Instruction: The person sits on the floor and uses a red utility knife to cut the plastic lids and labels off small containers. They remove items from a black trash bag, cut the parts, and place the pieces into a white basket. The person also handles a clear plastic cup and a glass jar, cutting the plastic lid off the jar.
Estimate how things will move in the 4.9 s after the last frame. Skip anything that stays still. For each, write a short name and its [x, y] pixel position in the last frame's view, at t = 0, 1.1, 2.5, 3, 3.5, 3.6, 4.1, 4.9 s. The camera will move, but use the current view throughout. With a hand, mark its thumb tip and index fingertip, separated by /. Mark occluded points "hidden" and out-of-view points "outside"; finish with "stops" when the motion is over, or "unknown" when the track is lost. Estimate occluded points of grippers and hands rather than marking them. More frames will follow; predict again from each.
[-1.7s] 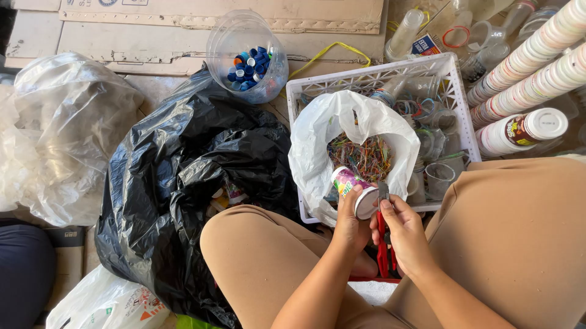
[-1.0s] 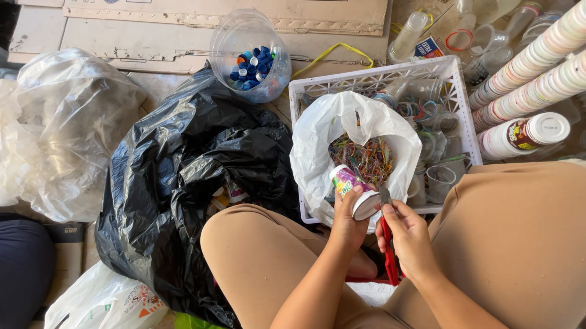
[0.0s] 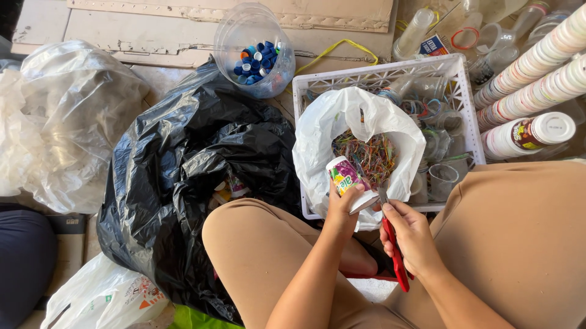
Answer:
red utility knife: [393, 243] [390, 249] [383, 245] [392, 214] outside outside outside [392, 165]
purple-labelled plastic cup: [351, 183] [349, 185] [339, 196] [371, 210] outside outside outside hidden
left hand: [359, 189]/[350, 170] [358, 188]/[345, 174] [345, 191]/[328, 185] [374, 227]/[363, 192] [333, 208]/[310, 183] [329, 205]/[308, 183] [332, 207]/[314, 189] [234, 236]/[223, 226]
right hand: [388, 207]/[377, 212] [382, 212]/[376, 218] [369, 217]/[372, 224] [364, 219]/[367, 195] outside outside outside [377, 158]/[366, 155]

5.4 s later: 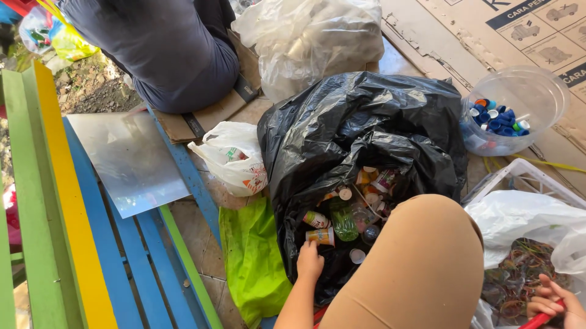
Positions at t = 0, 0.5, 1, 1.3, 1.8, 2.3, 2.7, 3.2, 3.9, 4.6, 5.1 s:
red utility knife: [546, 316] outside outside outside outside outside outside outside outside outside outside
orange-labelled plastic cup: [320, 237] [326, 247] [322, 240] [374, 250] [538, 316] [518, 309] [521, 292] [511, 288] [504, 283] [500, 278] [501, 280]
left hand: [317, 256]/[317, 244] [319, 254]/[316, 236] [331, 246]/[317, 228] [396, 249]/[368, 219] outside/[556, 306] outside/[542, 296] [529, 321]/[529, 270] [505, 298]/[537, 281] [501, 295]/[527, 278] [498, 290]/[519, 269] [495, 292]/[524, 274]
right hand: [554, 281]/[544, 273] [551, 292]/[540, 284] [559, 303]/[546, 292] [564, 323]/[554, 309] outside [538, 324]/[535, 321] outside/[537, 321] [545, 327]/[540, 314] [530, 324]/[524, 312] stops

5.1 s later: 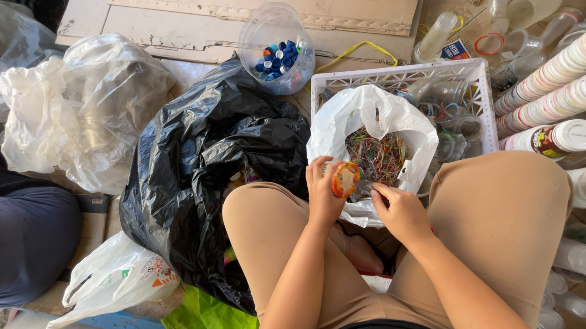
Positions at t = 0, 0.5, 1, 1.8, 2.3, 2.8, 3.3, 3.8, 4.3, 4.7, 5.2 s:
red utility knife: [382, 197] [380, 193] [380, 195] [377, 198] [383, 209] [387, 226] [389, 225] [396, 223] [386, 202] [382, 205] [381, 207]
orange-labelled plastic cup: [342, 179] [345, 175] [348, 177] [348, 176] [351, 175] [354, 175] [363, 176] [367, 176] [354, 183] [339, 185] [341, 187]
left hand: [350, 188]/[346, 163] [354, 185]/[347, 161] [357, 188]/[348, 162] [357, 184]/[345, 159] [354, 183]/[344, 157] [354, 183]/[347, 155] [354, 190]/[353, 153] [354, 172]/[354, 157] [342, 168]/[331, 169] [331, 169]/[335, 171] [329, 167]/[336, 177]

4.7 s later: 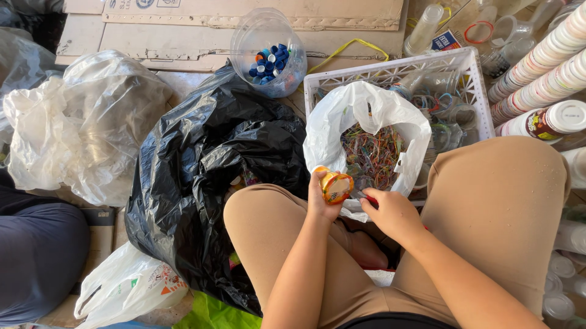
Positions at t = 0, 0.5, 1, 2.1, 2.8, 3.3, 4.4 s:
left hand: [325, 170]/[329, 171] [321, 168]/[329, 177] [318, 168]/[328, 178] [318, 170]/[330, 177] [332, 169]/[343, 175] [326, 169]/[334, 174] [323, 171]/[330, 174]

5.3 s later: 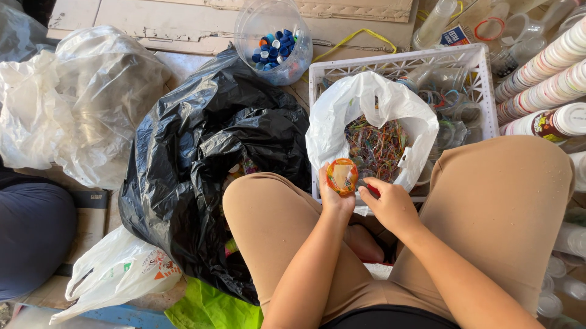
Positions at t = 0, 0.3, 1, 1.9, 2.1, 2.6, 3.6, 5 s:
red utility knife: [375, 191] [374, 196] [372, 194] [382, 222] [378, 219] [399, 197] [392, 190] [397, 180]
orange-labelled plastic cup: [342, 176] [338, 177] [341, 178] [331, 178] [333, 178] [322, 172] [359, 178] [365, 174]
left hand: [324, 162]/[335, 164] [323, 165]/[333, 166] [322, 167]/[319, 178] [317, 167]/[310, 181] [321, 167]/[310, 180] [311, 162]/[300, 180] [350, 156]/[360, 163] [348, 155]/[356, 162]
right hand: [364, 189]/[365, 185] [362, 193]/[364, 188] [359, 193]/[361, 188] [359, 201]/[355, 196] [362, 192]/[353, 198] [400, 155]/[390, 165] [370, 180]/[376, 171] [374, 175]/[385, 174]

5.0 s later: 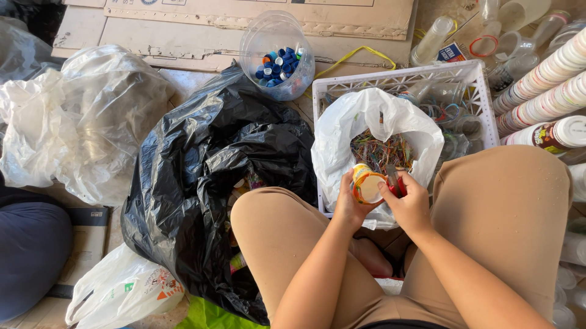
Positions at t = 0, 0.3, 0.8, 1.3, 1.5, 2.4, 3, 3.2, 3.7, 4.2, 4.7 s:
red utility knife: [399, 190] [401, 191] [391, 205] [389, 207] [388, 206] [381, 212] [378, 224] [384, 229] [383, 205] [379, 207] [378, 211]
orange-labelled plastic cup: [367, 185] [369, 191] [339, 184] [341, 187] [341, 187] [343, 185] [338, 180] [344, 181] [346, 183] [341, 187] [341, 187]
left hand: [350, 167]/[357, 173] [368, 172]/[367, 180] [332, 169]/[316, 169] [333, 172]/[334, 174] [333, 171]/[337, 174] [334, 175]/[323, 180] [330, 175]/[319, 185] [332, 174]/[321, 184] [331, 172]/[338, 172] [334, 173]/[333, 175] [331, 174]/[333, 174]
right hand: [376, 186]/[387, 185] [379, 188]/[389, 186] [373, 196]/[375, 194] [371, 202]/[374, 200] [370, 201]/[374, 200] [367, 205]/[368, 207] [365, 201]/[360, 205] [364, 199]/[359, 203] [370, 197]/[370, 201] [365, 202]/[367, 202] [360, 204]/[362, 204]

